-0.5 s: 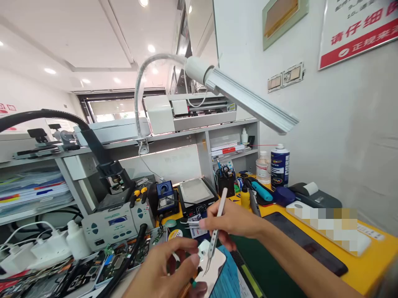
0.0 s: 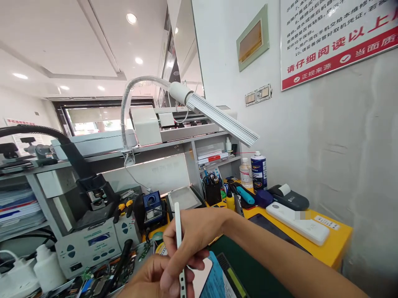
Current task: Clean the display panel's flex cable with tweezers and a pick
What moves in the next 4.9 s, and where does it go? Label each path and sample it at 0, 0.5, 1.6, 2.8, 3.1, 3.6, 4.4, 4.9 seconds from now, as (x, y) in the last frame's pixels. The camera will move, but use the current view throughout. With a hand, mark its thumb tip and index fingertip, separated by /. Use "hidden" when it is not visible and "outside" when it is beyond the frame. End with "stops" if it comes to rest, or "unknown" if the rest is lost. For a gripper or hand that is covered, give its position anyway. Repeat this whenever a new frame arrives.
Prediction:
silver perforated tweezers: (180, 248) (138, 244) (135, 254) (141, 257) stops
gold-handled pick: hidden (223, 234) (207, 230) (198, 249) (192, 254) (188, 256) (198, 244) (205, 233)
display panel with orange flex cable: (184, 281) (175, 289) outside outside outside outside outside outside
right hand: outside/(179, 265) (224, 234)/(222, 227) (163, 255)/(162, 257) (153, 274)/(152, 277) (156, 274)/(151, 278) (155, 279)/(150, 284) (156, 278)/(154, 275) (156, 273)/(152, 273)

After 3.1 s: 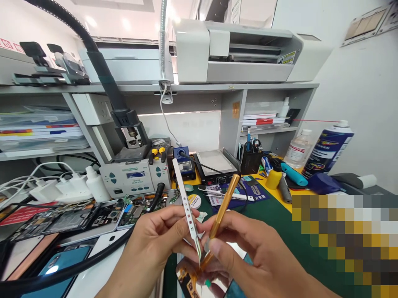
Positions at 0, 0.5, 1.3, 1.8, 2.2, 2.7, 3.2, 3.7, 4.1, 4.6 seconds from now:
left hand: (200, 216)/(203, 212) (200, 218)/(201, 221) (200, 215)/(206, 226) (194, 222)/(202, 232) (194, 222)/(205, 224) (195, 224)/(206, 226) (194, 226)/(202, 233) (194, 227)/(200, 237) (194, 224)/(202, 237) (193, 228)/(199, 240)
right hand: (210, 235)/(202, 236) (207, 239)/(199, 240) (208, 238)/(202, 232) (209, 234)/(202, 230) (208, 229)/(204, 225) (206, 232)/(202, 227) (209, 231)/(202, 227) (208, 235)/(202, 232) stops

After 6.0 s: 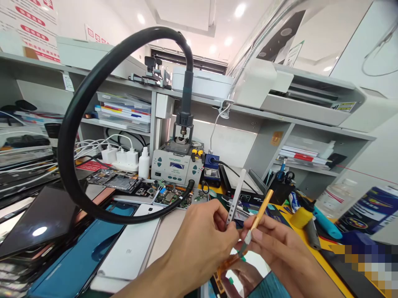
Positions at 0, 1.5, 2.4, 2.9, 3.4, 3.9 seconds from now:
silver perforated tweezers: (235, 201) (235, 214) (235, 213) (233, 214) (233, 223) (229, 230)
gold-handled pick: (258, 219) (257, 221) (255, 221) (255, 223) (252, 225) (252, 223)
display panel with orange flex cable: (243, 274) (239, 271) (236, 272) stops
left hand: (236, 222)/(230, 231) (244, 219)/(240, 237) (243, 218)/(239, 238) (240, 216)/(235, 238) (239, 228)/(234, 244) (238, 228)/(225, 230)
right hand: (252, 226)/(244, 225) (244, 233)/(236, 228) (240, 235)/(238, 230) (240, 236)/(238, 229) (240, 241)/(234, 235) (249, 236)/(237, 228)

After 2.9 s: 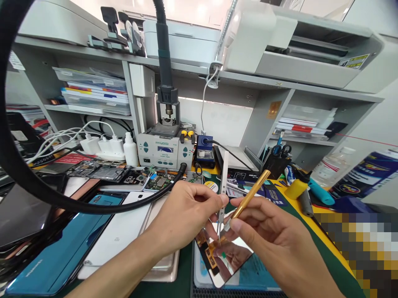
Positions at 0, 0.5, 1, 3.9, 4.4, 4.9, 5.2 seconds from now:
silver perforated tweezers: (223, 194) (223, 202) (218, 210) (226, 191) (227, 188) (201, 191) (196, 190)
gold-handled pick: (246, 201) (243, 203) (243, 201) (229, 200) (229, 195) (242, 193) (230, 198)
display panel with orange flex cable: (224, 252) (223, 255) (224, 254) (217, 258) (220, 259) (226, 248) (221, 253)
left hand: (230, 195)/(225, 218) (230, 207)/(224, 223) (229, 207)/(214, 211) (225, 203)/(221, 209) (224, 197)/(216, 209) (207, 171)/(215, 191) (201, 169)/(206, 188)
right hand: (230, 216)/(228, 208) (229, 221)/(224, 215) (239, 215)/(228, 207) (208, 224)/(205, 222) (208, 217)/(204, 210) (223, 209)/(219, 205) (212, 212)/(209, 214)

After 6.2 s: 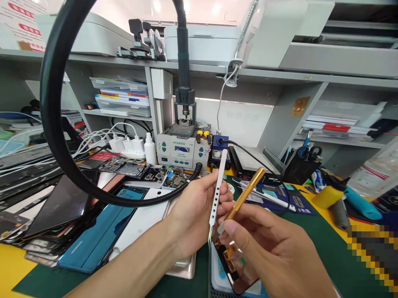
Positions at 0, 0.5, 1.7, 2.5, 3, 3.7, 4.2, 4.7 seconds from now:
silver perforated tweezers: (216, 195) (218, 196) (218, 198) (217, 199) (217, 198) (217, 197) (211, 195) (209, 191)
left hand: (221, 171)/(225, 192) (221, 172)/(225, 193) (224, 173)/(224, 195) (221, 172)/(224, 194) (220, 172)/(225, 193) (218, 170)/(224, 190) (211, 167)/(219, 183) (208, 164)/(214, 178)
right hand: (222, 218)/(219, 210) (219, 222)/(214, 210) (216, 226)/(214, 213) (219, 226)/(217, 213) (219, 228)/(216, 212) (221, 226)/(219, 215) (234, 210)/(229, 208) (233, 212)/(227, 207)

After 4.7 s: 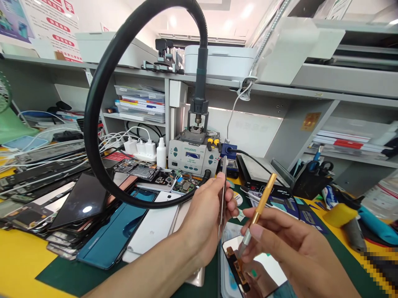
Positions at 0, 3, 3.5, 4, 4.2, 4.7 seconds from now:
silver perforated tweezers: (223, 199) (218, 205) (218, 204) (217, 193) (225, 196) (227, 199)
gold-handled pick: (259, 209) hidden hidden (271, 209) (268, 210) (260, 212)
display panel with orange flex cable: (254, 267) (249, 274) (250, 274) (253, 266) (253, 267) (250, 268)
left hand: (222, 172)/(229, 186) (222, 181)/(223, 193) (218, 179)/(222, 186) (216, 176)/(225, 178) (225, 178)/(232, 178) (228, 179)/(236, 178)

